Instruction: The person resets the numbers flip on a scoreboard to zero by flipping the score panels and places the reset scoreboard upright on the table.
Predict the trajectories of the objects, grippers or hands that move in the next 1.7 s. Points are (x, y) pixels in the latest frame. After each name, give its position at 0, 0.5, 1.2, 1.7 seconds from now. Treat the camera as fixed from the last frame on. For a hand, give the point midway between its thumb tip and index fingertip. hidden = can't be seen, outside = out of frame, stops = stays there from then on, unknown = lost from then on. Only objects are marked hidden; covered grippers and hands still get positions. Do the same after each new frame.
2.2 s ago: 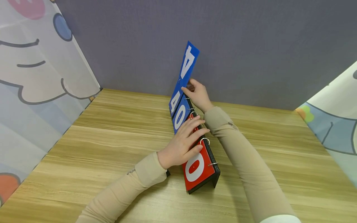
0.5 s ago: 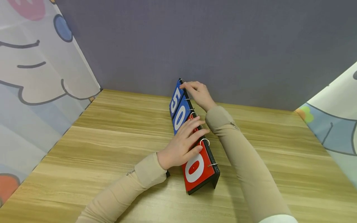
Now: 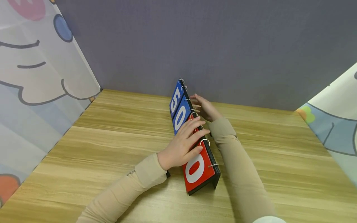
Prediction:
right hand: (192, 95) (192, 101) (194, 103) (212, 97)

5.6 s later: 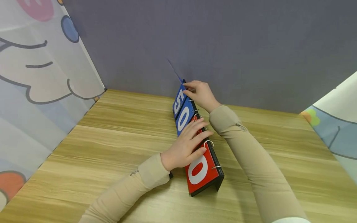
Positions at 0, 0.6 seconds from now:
blue number card (5/6): (176, 72) (169, 98)
right hand: (183, 86) (180, 94)

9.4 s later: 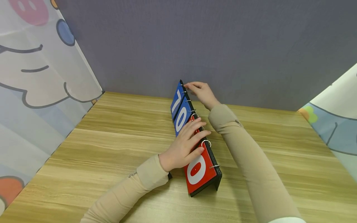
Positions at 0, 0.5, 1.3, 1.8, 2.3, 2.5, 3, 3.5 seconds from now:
blue number card (7/8): hidden hidden hidden (197, 102) (198, 100) (198, 100) (199, 98) (199, 93)
right hand: (185, 85) (192, 98) (194, 105) (205, 101) (207, 101) (207, 100) (210, 97) (211, 93)

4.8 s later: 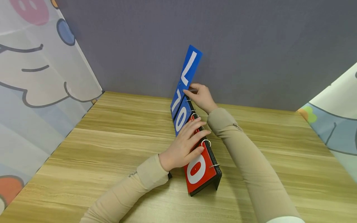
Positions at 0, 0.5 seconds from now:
blue number card (7/8): (190, 67) (161, 84)

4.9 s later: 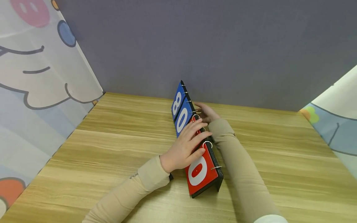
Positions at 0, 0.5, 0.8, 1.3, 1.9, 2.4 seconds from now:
blue number card (8/9): hidden hidden (193, 95) (198, 101) (200, 93) (204, 82)
right hand: (191, 106) (193, 104) (198, 105) (204, 100) (212, 92) (219, 71)

